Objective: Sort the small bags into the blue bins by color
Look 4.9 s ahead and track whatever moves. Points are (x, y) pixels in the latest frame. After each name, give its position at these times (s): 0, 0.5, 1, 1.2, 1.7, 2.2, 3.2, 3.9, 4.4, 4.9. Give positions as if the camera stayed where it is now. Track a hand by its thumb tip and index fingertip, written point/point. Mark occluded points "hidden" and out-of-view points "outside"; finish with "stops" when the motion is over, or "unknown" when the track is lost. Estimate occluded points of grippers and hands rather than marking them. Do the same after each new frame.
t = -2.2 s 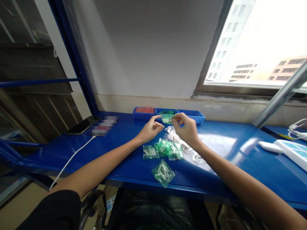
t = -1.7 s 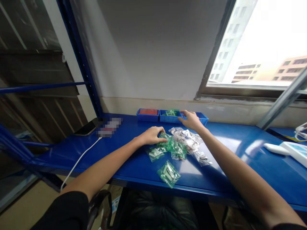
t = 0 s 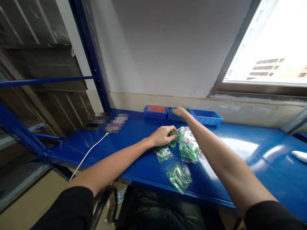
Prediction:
green bag of small parts: (174, 111) (173, 111) (175, 111) (174, 111) (179, 110) (183, 112) (183, 112) hidden hidden hidden
green bag of small parts: (177, 135) (176, 135) (178, 136) (178, 135) (178, 136) (176, 127) (178, 120) (184, 111) (175, 112) (178, 111)
green bag of small parts: (172, 144) (172, 144) (172, 144) (172, 144) (172, 144) (172, 144) (172, 144) (170, 137) (172, 137) (172, 138)
left hand: (178, 137)/(177, 135) (178, 137)/(177, 135) (178, 137)/(178, 135) (178, 137)/(177, 135) (177, 137)/(178, 135) (172, 125)/(175, 125) (175, 123)/(173, 122) (171, 137)/(167, 132) (173, 138)/(171, 134) (174, 140)/(172, 135)
right hand: (171, 110)/(174, 112) (176, 112)/(174, 108) (171, 110)/(173, 113) (169, 110)/(172, 114) (171, 109)/(172, 113) (181, 121)/(179, 126) (180, 124)/(180, 122) (190, 112)/(187, 108) (175, 112)/(170, 113) (186, 112)/(183, 110)

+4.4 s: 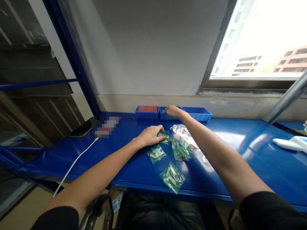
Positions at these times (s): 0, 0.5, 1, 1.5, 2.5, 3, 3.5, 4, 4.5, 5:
green bag of small parts: (164, 137) (165, 139) (166, 139) (165, 126) (172, 121) (182, 101) (172, 112) hidden hidden hidden
green bag of white parts: (156, 153) (156, 153) (156, 153) (156, 153) (156, 153) (156, 155) (161, 129) (170, 122) (165, 118) (174, 112)
left hand: (166, 138)/(164, 133) (168, 140)/(165, 134) (168, 139)/(166, 134) (164, 122)/(162, 123) (168, 126)/(166, 124) (161, 153)/(166, 142) (163, 128)/(161, 121) (165, 130)/(167, 127) (161, 121)/(159, 120) (167, 132)/(168, 128)
right hand: (168, 112)/(163, 113) (178, 111)/(175, 109) (173, 109)/(175, 112) (175, 121)/(172, 124) (174, 130)/(175, 118) (184, 105)/(180, 101) (173, 122)/(172, 124) (171, 121)/(173, 116) (170, 125)/(167, 125) (177, 115)/(175, 111)

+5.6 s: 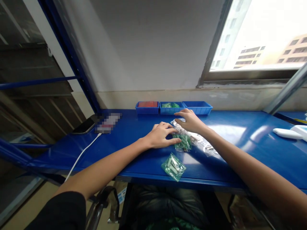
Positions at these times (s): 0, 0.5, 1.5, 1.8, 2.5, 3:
green bag of small parts: (182, 142) (162, 122) (167, 119) (166, 117) (185, 89) (170, 106)
green bag of long white parts: (174, 167) (172, 166) (169, 134) (169, 134) (170, 134) (162, 125)
left hand: (179, 142)/(179, 134) (163, 127)/(162, 121) (164, 117)/(163, 120) (163, 118)/(162, 118) (172, 140)/(173, 131) (161, 117)/(161, 121)
right hand: (175, 118)/(173, 114) (168, 162)/(155, 129) (172, 123)/(169, 123) (170, 118)/(169, 119) (188, 91)/(187, 89) (174, 104)/(175, 102)

